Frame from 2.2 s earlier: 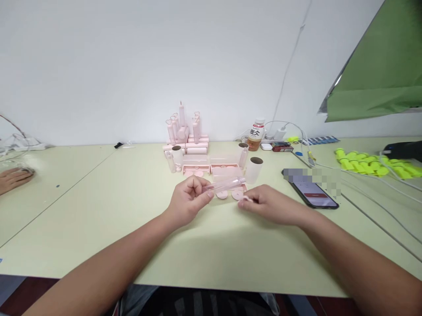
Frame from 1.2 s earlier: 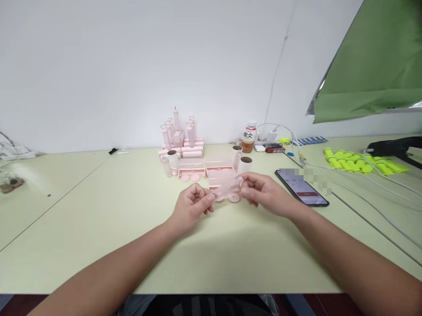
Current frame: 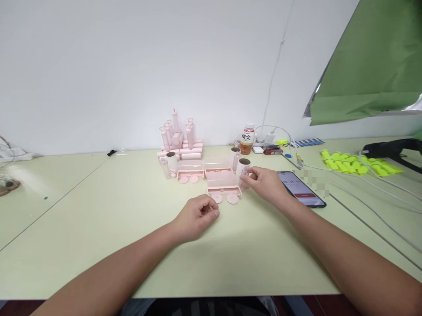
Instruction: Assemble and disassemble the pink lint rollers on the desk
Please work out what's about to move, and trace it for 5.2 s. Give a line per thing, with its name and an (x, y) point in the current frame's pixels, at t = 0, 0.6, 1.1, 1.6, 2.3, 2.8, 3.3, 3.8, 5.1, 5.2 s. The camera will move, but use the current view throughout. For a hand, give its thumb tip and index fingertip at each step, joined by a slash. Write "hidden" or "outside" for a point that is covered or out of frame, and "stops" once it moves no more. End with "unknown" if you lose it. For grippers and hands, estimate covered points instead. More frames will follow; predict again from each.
pink roller frame: hidden hidden hidden (154, 124) (233, 185) (242, 182) (249, 181) (251, 179) (224, 208) (216, 208)
clear roller cover: hidden hidden hidden (154, 131) (235, 201) (213, 187) (198, 178) (192, 190) stops
white adhesive roll: hidden hidden hidden (154, 130) (235, 197) (234, 189) (234, 184) (237, 182) (212, 209) (205, 203)
clear pink handle tube: hidden hidden (164, 141) (149, 108) (214, 167) (249, 178) (284, 190) (285, 187) (255, 215) (246, 222)
pink loop cap: hidden hidden (161, 130) (144, 89) (196, 141) (262, 167) (331, 195) (335, 190) (294, 222) (282, 237)
left hand: (217, 213)/(216, 215) (171, 132)/(172, 128) (163, 133)/(159, 131) (146, 81)/(138, 94) (197, 135)/(188, 146) (292, 200)/(294, 174) (206, 188)/(205, 167) (191, 193)/(193, 183) (219, 197)/(210, 183) (211, 193)/(209, 180)
right hand: (242, 176)/(244, 175) (250, 176)/(247, 178) (248, 179)/(244, 183) (242, 183)/(238, 185) (262, 202)/(230, 182) unknown

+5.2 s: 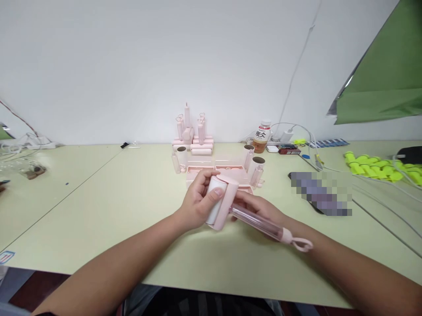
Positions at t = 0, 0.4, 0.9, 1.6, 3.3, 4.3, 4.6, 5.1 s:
pink roller frame: (226, 205) (250, 212) (247, 224) (248, 228) (249, 219) (264, 238) (255, 231) (259, 226)
white adhesive roll: (215, 200) (234, 214) (231, 221) (233, 221) hidden (226, 208) (227, 204) (215, 192)
pink end disc: hidden hidden hidden (239, 226) hidden (241, 207) (244, 202) (250, 196)
pink loop cap: (297, 241) (266, 214) hidden hidden hidden hidden hidden hidden
left hand: (222, 190)/(219, 176) (249, 232)/(246, 199) (247, 241)/(244, 216) (241, 235)/(240, 225) unknown
right hand: (236, 214)/(220, 198) (249, 231)/(242, 207) (242, 234)/(243, 225) (240, 232)/(248, 229) (252, 199)/(244, 199) (246, 210)/(232, 204) (251, 204)/(234, 195) (250, 197)/(248, 196)

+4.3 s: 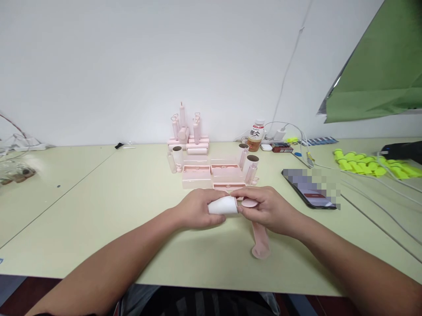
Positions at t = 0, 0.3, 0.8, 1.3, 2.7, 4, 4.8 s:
pink roller frame: (259, 233) (251, 228) (254, 223) (247, 228) (248, 228) (254, 222) (254, 221)
white adhesive roll: (223, 206) (223, 202) (211, 190) (211, 187) (211, 178) (201, 194) (191, 189)
pink end disc: (237, 205) (240, 200) (245, 193) (237, 196) (237, 193) hidden (204, 197)
left hand: (222, 219)/(234, 204) (224, 216)/(234, 195) (221, 194)/(226, 191) (213, 179)/(225, 186) (207, 175)/(225, 173) (208, 197)/(203, 200) (196, 193)/(193, 194)
right hand: (242, 207)/(228, 202) (247, 201)/(230, 193) (246, 195)/(244, 194) (236, 201)/(232, 193) (241, 198)/(234, 188) (241, 192)/(238, 192) (242, 192)/(239, 193)

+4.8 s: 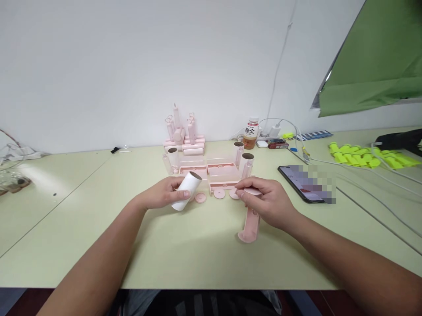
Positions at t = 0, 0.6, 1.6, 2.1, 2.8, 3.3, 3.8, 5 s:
pink roller frame: (251, 219) (251, 218) (234, 227) (215, 219) (223, 240) (224, 256) (227, 248) (192, 187)
white adhesive roll: (186, 190) (165, 172) (169, 173) stops
clear pink handle tube: hidden hidden hidden (239, 219) (238, 226) (238, 234) hidden (185, 224)
left hand: (192, 195)/(190, 195) (173, 176)/(166, 173) (244, 222)/(241, 228) (223, 222)/(226, 220) (229, 246)/(229, 249) (226, 264)/(230, 258) (231, 252)/(239, 256) (188, 186)/(185, 189)
right hand: (238, 191)/(235, 191) (239, 191)/(237, 191) (234, 205)/(230, 196) (231, 231)/(225, 217) (234, 234)/(233, 237) (238, 241)/(238, 243) (241, 246)/(246, 245) (187, 228)/(185, 211)

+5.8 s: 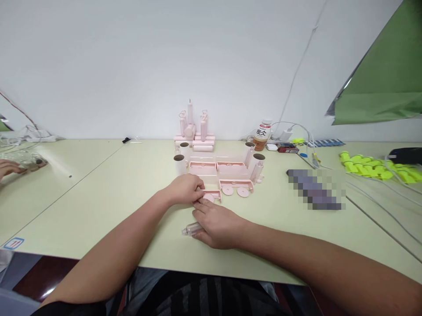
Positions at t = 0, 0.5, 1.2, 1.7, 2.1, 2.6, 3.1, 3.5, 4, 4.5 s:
pink roller frame: (207, 195) (205, 186) hidden hidden hidden (200, 187) stops
clear pink handle tube: (193, 229) (195, 212) (220, 191) (208, 179) (209, 178) (151, 145) (169, 170) (176, 171) stops
pink loop cap: hidden hidden (235, 230) (217, 204) (216, 207) (211, 213) (183, 176) (187, 178) (186, 180) hidden
left hand: (202, 192)/(202, 194) (198, 185)/(200, 188) (220, 193)/(219, 191) (214, 176)/(208, 183) (218, 175)/(208, 190) (160, 136)/(161, 153) (179, 177)/(170, 183) (179, 183)/(174, 182) (178, 185)/(174, 185) (175, 190)/(169, 188)
right hand: (194, 235)/(196, 217) (194, 217)/(196, 206) (207, 205)/(218, 208) (217, 200)/(219, 212) (213, 208)/(216, 224) (211, 219)/(212, 229) (186, 174)/(192, 178) (188, 176)/(192, 180) (187, 176)/(192, 180) (202, 214)/(204, 219)

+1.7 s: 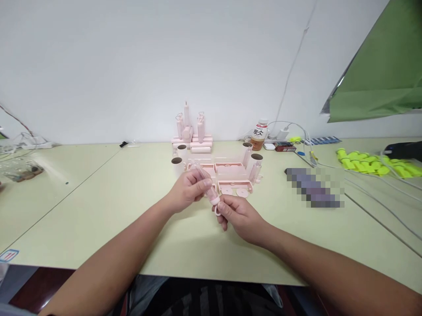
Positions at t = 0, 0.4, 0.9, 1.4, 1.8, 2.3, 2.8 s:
clear pink handle tube: (206, 182) (207, 180) (148, 149) (167, 173) (175, 174) stops
pink loop cap: (216, 206) (216, 209) (211, 216) (181, 179) (186, 180) (185, 182) hidden
left hand: (212, 179)/(206, 186) (216, 177)/(207, 193) (157, 140)/(158, 157) (178, 180)/(168, 186) (178, 186)/(173, 185) (177, 188)/(173, 188) (174, 193)/(168, 192)
right hand: (216, 203)/(219, 215) (212, 211)/(215, 227) (211, 222)/(212, 232) (185, 177)/(190, 180) (187, 178)/(191, 183) (186, 178)/(191, 183) (202, 217)/(204, 222)

